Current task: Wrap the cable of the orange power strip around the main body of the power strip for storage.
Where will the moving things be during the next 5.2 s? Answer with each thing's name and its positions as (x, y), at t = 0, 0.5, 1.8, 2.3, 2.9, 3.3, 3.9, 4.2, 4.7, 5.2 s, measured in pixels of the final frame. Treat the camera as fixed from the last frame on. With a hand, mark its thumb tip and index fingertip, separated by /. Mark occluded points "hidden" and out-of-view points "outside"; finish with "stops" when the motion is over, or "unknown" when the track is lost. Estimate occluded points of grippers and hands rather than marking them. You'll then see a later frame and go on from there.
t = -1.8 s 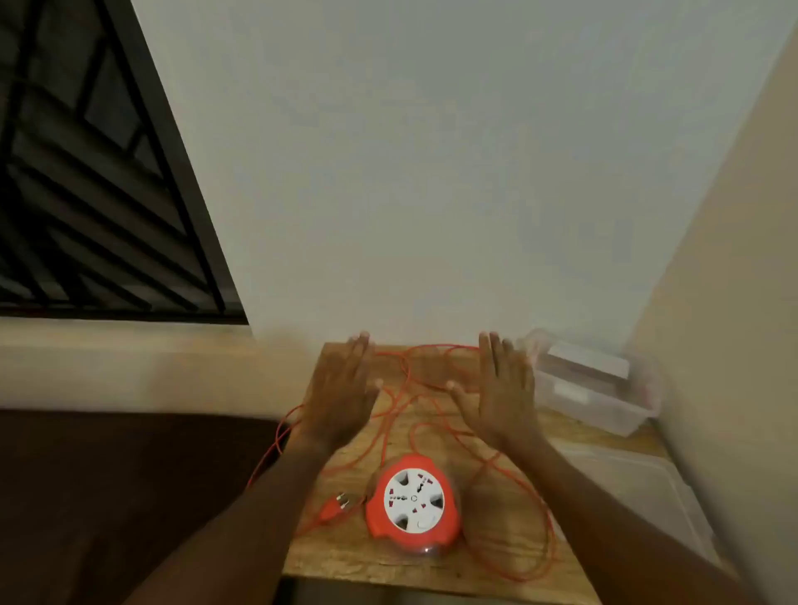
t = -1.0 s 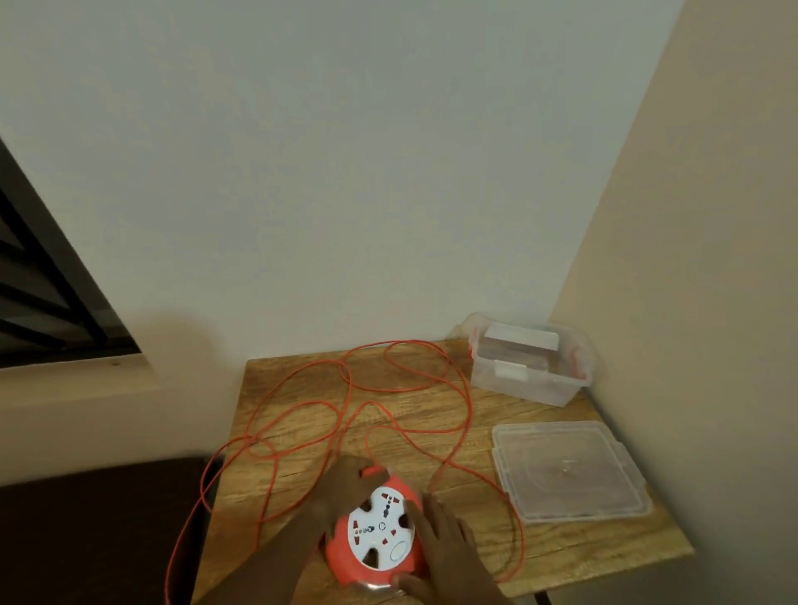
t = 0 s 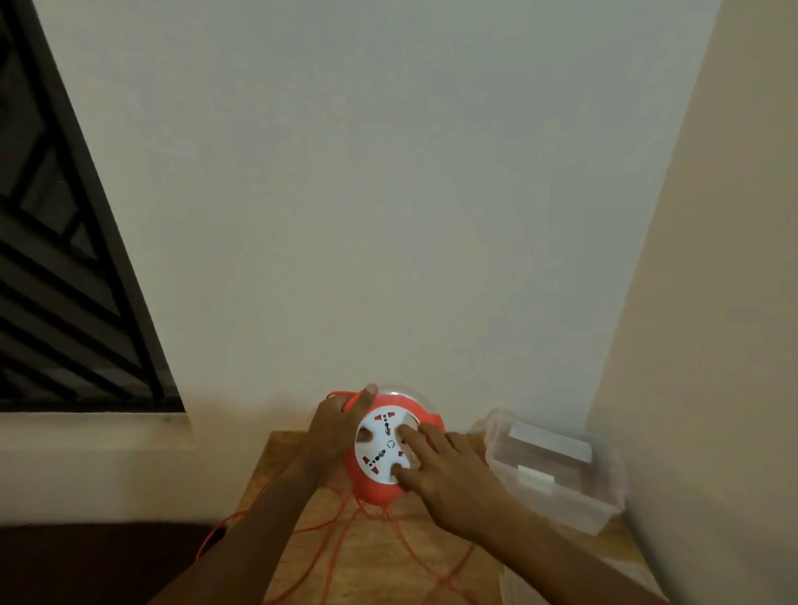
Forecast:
round orange and white power strip reel with cable: (391, 445) (390, 402) (386, 375) (377, 405) (366, 388) (375, 386) (368, 383) (374, 396) (368, 418) (368, 422)
left hand: (371, 386)/(375, 418) (373, 343)/(379, 364) (360, 341)/(370, 359) (358, 353)/(371, 376) (348, 338)/(361, 354) (368, 336)/(374, 346) (355, 334)/(364, 350) (368, 343)/(375, 361) (365, 361)/(369, 386) (357, 367)/(359, 400)
right hand: (418, 497)/(404, 475) (407, 427)/(370, 396) (379, 370)/(406, 348) (395, 454)/(377, 437) (380, 409)/(353, 363) (365, 401)/(373, 357) (406, 412)/(372, 403) (399, 419)/(378, 417) (384, 438)/(348, 404) (382, 444)/(380, 397)

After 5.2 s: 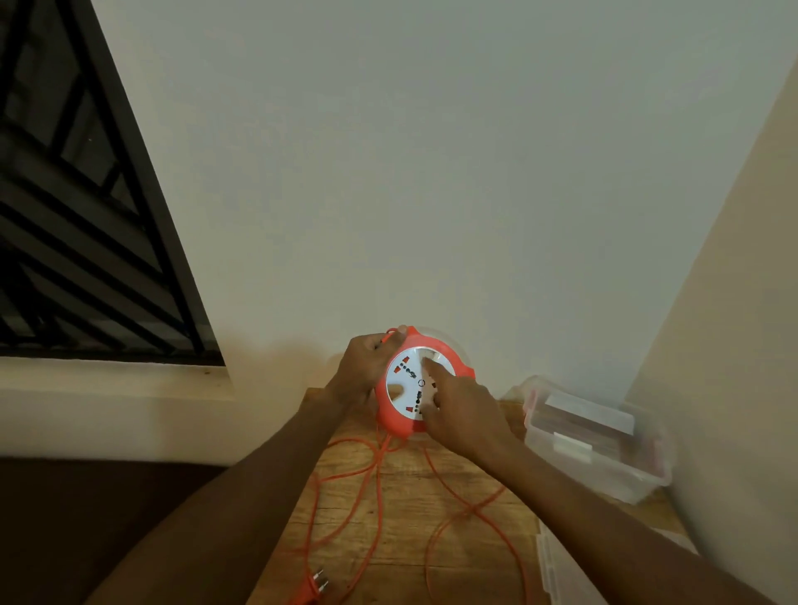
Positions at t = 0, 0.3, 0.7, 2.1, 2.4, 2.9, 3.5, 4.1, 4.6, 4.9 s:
round orange and white power strip reel with cable: (420, 382) (412, 380) (406, 385) (401, 386) (394, 387) (408, 376) (403, 364) (409, 383) (418, 363) (415, 360)
left hand: (403, 326)/(402, 360) (401, 321)/(405, 346) (401, 325)/(405, 350) (393, 326)/(396, 355) (391, 326)/(391, 354) (400, 319)/(405, 342) (385, 309)/(389, 336) (404, 323)/(402, 350) (400, 309)/(404, 331) (395, 305)/(396, 337)
right hand: (429, 405)/(426, 357) (439, 407)/(408, 408) (436, 404)/(399, 404) (433, 420)/(411, 395) (427, 407)/(380, 402) (417, 397)/(380, 357) (429, 391)/(405, 382) (421, 398)/(381, 379) (408, 391)/(420, 328) (420, 387)/(423, 347)

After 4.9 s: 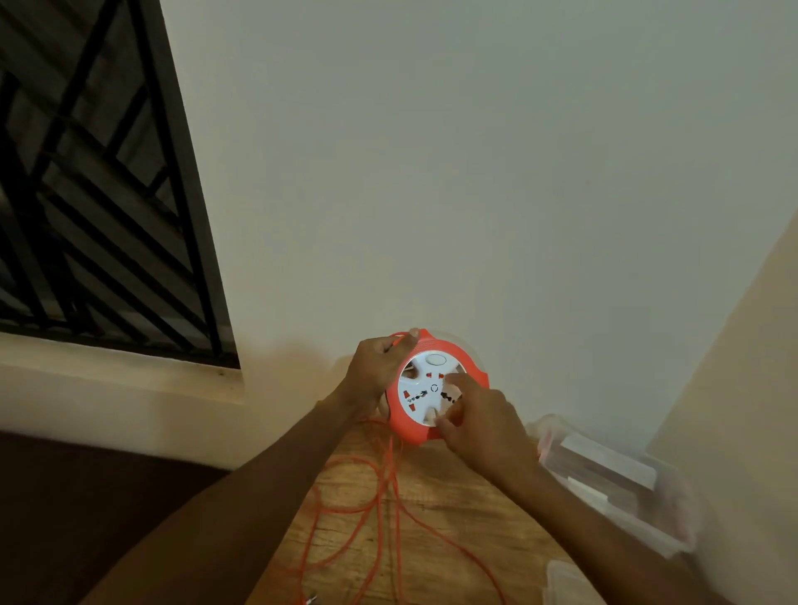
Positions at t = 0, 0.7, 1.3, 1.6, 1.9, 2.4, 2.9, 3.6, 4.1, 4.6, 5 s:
round orange and white power strip reel with cable: (433, 388) (435, 394) (438, 387) (443, 399) (438, 397) (449, 391) (443, 379) (428, 402) (433, 378) (428, 405) (423, 410)
left hand: (418, 330)/(415, 361) (427, 334)/(428, 355) (416, 332)/(419, 358) (432, 337)/(436, 356) (431, 336)/(433, 357) (442, 332)/(437, 358) (412, 323)/(410, 356) (420, 341)/(426, 357) (405, 325)/(409, 347) (420, 343)/(422, 360) (427, 350)/(430, 366)
right hand: (436, 417)/(443, 376) (449, 416)/(408, 377) (452, 411)/(439, 391) (474, 433)/(443, 421) (464, 428)/(425, 418) (461, 412)/(418, 392) (424, 382)/(445, 356) (441, 423)/(395, 385) (405, 415)/(442, 358) (448, 428)/(414, 415) (435, 424)/(399, 406)

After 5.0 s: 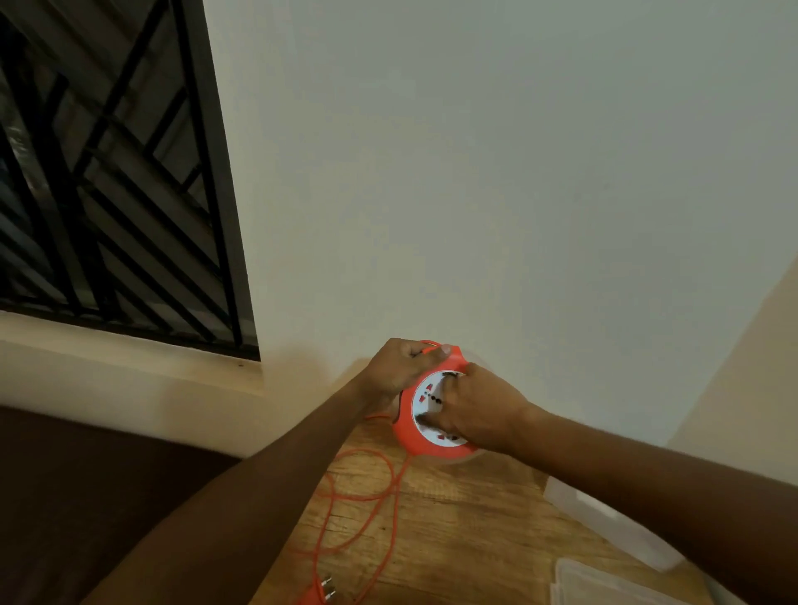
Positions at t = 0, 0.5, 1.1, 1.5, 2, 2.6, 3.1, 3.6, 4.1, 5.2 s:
round orange and white power strip reel with cable: (440, 404) (446, 378) (443, 403) (446, 389) (449, 377) (445, 383) (446, 375) (446, 386) (450, 387) (452, 382)
left hand: (445, 346)/(447, 362) (427, 324)/(430, 343) (448, 344)/(445, 364) (431, 333)/(436, 347) (424, 324)/(433, 334) (428, 323)/(437, 334) (423, 320)/(432, 330) (428, 329)/(436, 342) (434, 327)/(440, 338) (443, 323)/(447, 334)
right hand: (451, 418)/(417, 399) (427, 388)/(454, 349) (456, 435)/(432, 426) (461, 413)/(416, 372) (451, 403)/(446, 363) (459, 410)/(425, 386) (433, 397)/(428, 347) (449, 418)/(435, 381) (460, 418)/(418, 373) (479, 417)/(445, 402)

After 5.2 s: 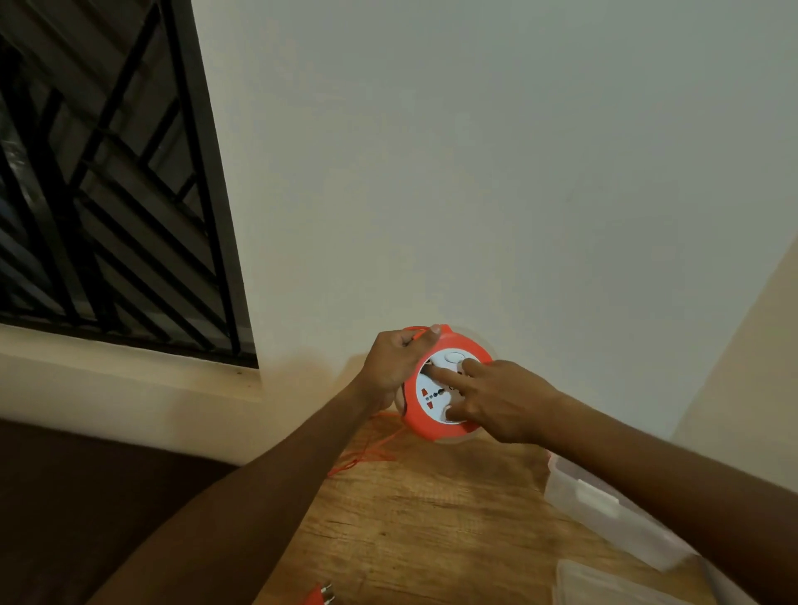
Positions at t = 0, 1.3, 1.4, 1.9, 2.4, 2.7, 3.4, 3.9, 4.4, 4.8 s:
round orange and white power strip reel with cable: (448, 384) (439, 393) (440, 398) (435, 396) (449, 373) (444, 378) (442, 392) (444, 400) (450, 379) (447, 359)
left hand: (437, 326)/(441, 337) (430, 335)/(436, 350) (432, 338)/(437, 354) (432, 336)/(440, 349) (424, 315)/(430, 324) (421, 320)/(429, 328) (432, 329)/(439, 342) (442, 338)/(446, 351) (434, 317)/(440, 326) (421, 305)/(429, 321)
right hand: (474, 418)/(440, 405) (473, 425)/(435, 408) (479, 424)/(449, 414) (453, 414)/(410, 397) (422, 381)/(448, 346) (471, 427)/(436, 401) (491, 425)/(449, 408) (478, 434)/(433, 416) (444, 409)/(426, 353) (440, 340)/(458, 331)

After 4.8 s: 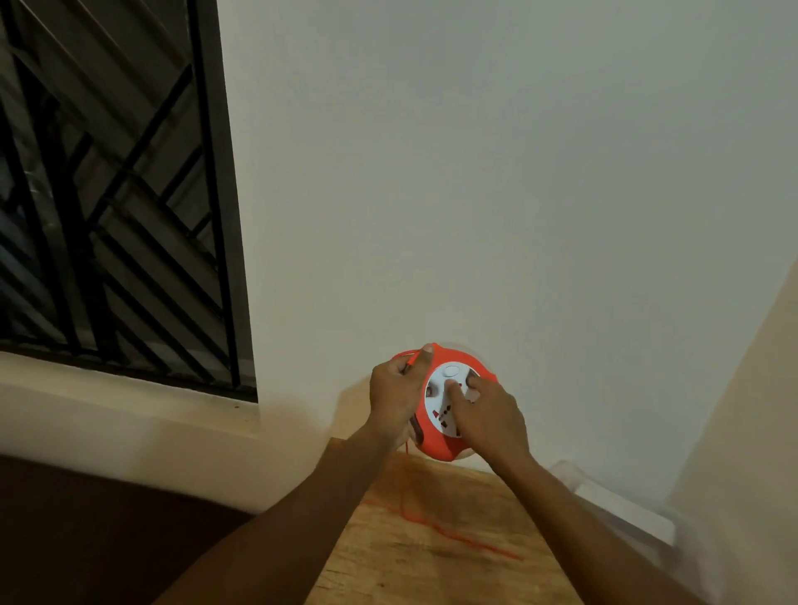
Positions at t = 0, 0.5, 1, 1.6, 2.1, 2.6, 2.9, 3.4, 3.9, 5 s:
round orange and white power strip reel with cable: (451, 400) (443, 418) (448, 430) (445, 421) (451, 450) (451, 507) (443, 525) (434, 526) (433, 509) (449, 509)
left hand: (427, 347)/(434, 362) (424, 356)/(428, 366) (441, 370)/(442, 383) (434, 360)/(441, 371) (419, 393)/(433, 412) (440, 439)/(449, 457) (443, 457)/(447, 475) (434, 458)/(437, 479) (427, 442)/(435, 457) (443, 445)/(446, 454)
right hand: (445, 382)/(462, 372) (466, 453)/(433, 421) (473, 458)/(440, 442) (460, 449)/(414, 407) (437, 444)/(460, 411) (468, 579)/(444, 538) (473, 592)/(442, 551) (465, 574)/(426, 549) (462, 539)/(412, 507) (473, 560)/(430, 539)

